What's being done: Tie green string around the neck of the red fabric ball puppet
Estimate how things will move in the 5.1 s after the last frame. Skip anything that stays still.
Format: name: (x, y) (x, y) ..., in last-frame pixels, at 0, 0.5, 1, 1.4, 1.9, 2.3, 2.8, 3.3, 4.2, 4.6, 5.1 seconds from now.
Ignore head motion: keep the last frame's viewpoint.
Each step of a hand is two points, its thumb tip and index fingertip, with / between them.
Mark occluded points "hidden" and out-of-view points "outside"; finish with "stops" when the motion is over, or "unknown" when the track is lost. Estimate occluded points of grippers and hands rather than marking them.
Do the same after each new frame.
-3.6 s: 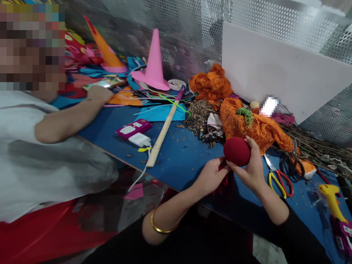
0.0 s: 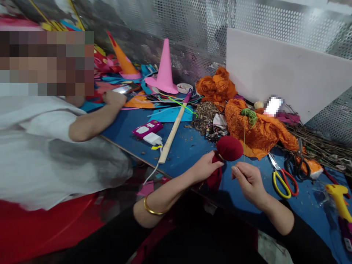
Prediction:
red fabric ball puppet on a stick: (229, 149) (248, 179) (236, 153) (220, 139) (233, 147) (231, 148) (240, 162) (241, 157) (234, 150) (235, 149) (237, 147)
green string: (249, 117) (250, 117) (250, 117) (249, 117) (245, 139) (241, 159) hidden hidden hidden (235, 166) (241, 168)
left hand: (225, 163)/(227, 158) (229, 183)/(230, 182) (226, 168)/(226, 159) (219, 154)/(220, 146) (227, 161)/(228, 154) (224, 160)/(224, 155) (227, 172)/(226, 170) (229, 171)/(228, 162) (228, 164)/(231, 158) (228, 161)/(230, 158) (230, 166)/(230, 155)
right hand: (233, 168)/(234, 182) (247, 154)/(240, 160) unknown

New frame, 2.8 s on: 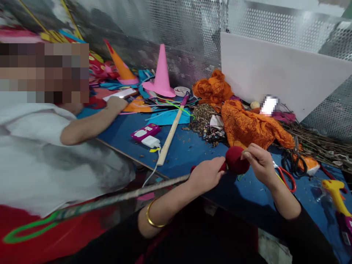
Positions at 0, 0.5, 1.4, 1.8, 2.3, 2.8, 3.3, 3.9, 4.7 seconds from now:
red fabric ball puppet on a stick: (237, 161) (236, 156) (230, 149) (231, 148) (233, 146) (233, 146) (233, 147) (228, 150) (227, 152)
green string: hidden hidden hidden (230, 164) (237, 167) (238, 166) (238, 167) (243, 158) (241, 160)
left hand: (224, 171)/(223, 169) (225, 169)/(224, 161) (225, 163)/(228, 157) (225, 160)/(227, 157) (227, 165)/(226, 154) (204, 159)/(210, 149) (233, 160)/(225, 144) (231, 173)/(230, 168) (226, 171)/(227, 168)
right hand: (244, 152)/(242, 162) (235, 154)/(237, 161) (233, 155)/(234, 169) (237, 153)/(235, 165) (234, 154)/(236, 146) (235, 152)/(238, 144) (234, 153)/(239, 147) (230, 156)/(236, 151) (228, 157)/(235, 154)

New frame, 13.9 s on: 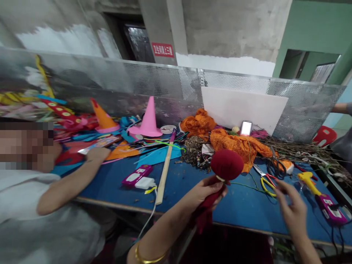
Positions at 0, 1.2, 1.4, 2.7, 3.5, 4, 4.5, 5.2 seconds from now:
red fabric ball puppet on a stick: (227, 166) (226, 177) (226, 177) (225, 179) (226, 180) (227, 188) (224, 182) (227, 181)
green string: (254, 186) (243, 181) (242, 181) hidden (237, 185) (235, 184) (247, 184) (237, 185)
left hand: (224, 184)/(227, 185) (227, 193)/(230, 185) (225, 192)/(229, 186) (216, 198)/(218, 190) (215, 197)/(215, 196) (214, 202)/(214, 201) (213, 199)/(215, 192) (216, 197)/(215, 196)
right hand: (276, 192)/(276, 183) (240, 187)/(239, 206) (240, 188)/(239, 208) unknown

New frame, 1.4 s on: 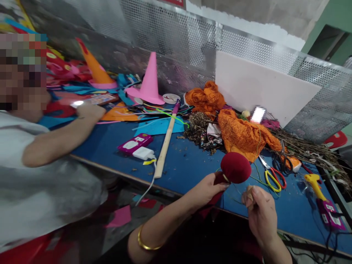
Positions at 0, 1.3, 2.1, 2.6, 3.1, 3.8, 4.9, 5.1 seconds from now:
red fabric ball puppet on a stick: (235, 168) (233, 170) (233, 170) (233, 178) (232, 172) (233, 170) (231, 174) (221, 168)
green string: (256, 178) hidden (248, 180) (246, 179) (256, 179) (249, 181) (250, 178) (250, 178)
left hand: (234, 186)/(237, 178) (221, 189)/(224, 180) (219, 185)/(219, 183) (217, 190)/(217, 188) (218, 188)/(220, 180) (219, 185)/(218, 182) (219, 192)/(221, 182) (218, 189)/(222, 179)

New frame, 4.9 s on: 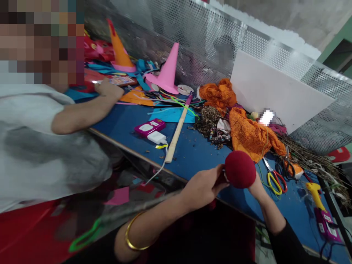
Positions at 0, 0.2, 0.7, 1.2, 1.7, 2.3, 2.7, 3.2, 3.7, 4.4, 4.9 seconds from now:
red fabric ball puppet on a stick: (240, 169) (231, 162) (240, 168) (238, 173) (236, 183) (239, 201) (237, 198) (235, 163) (236, 168) (236, 173) (249, 201)
green string: (256, 176) (256, 176) (233, 184) (262, 177) (264, 177) (267, 180) (264, 181) (257, 178) (262, 181) (246, 194) (237, 180)
left hand: (227, 184)/(229, 176) (227, 181)/(230, 173) (240, 187)/(242, 176) (235, 189)/(239, 180) (224, 189)/(225, 186) (223, 197)/(227, 192) (220, 195)/(222, 196) (237, 182)/(236, 172) (232, 186)/(231, 174) (223, 184)/(223, 180) (230, 208)/(233, 201)

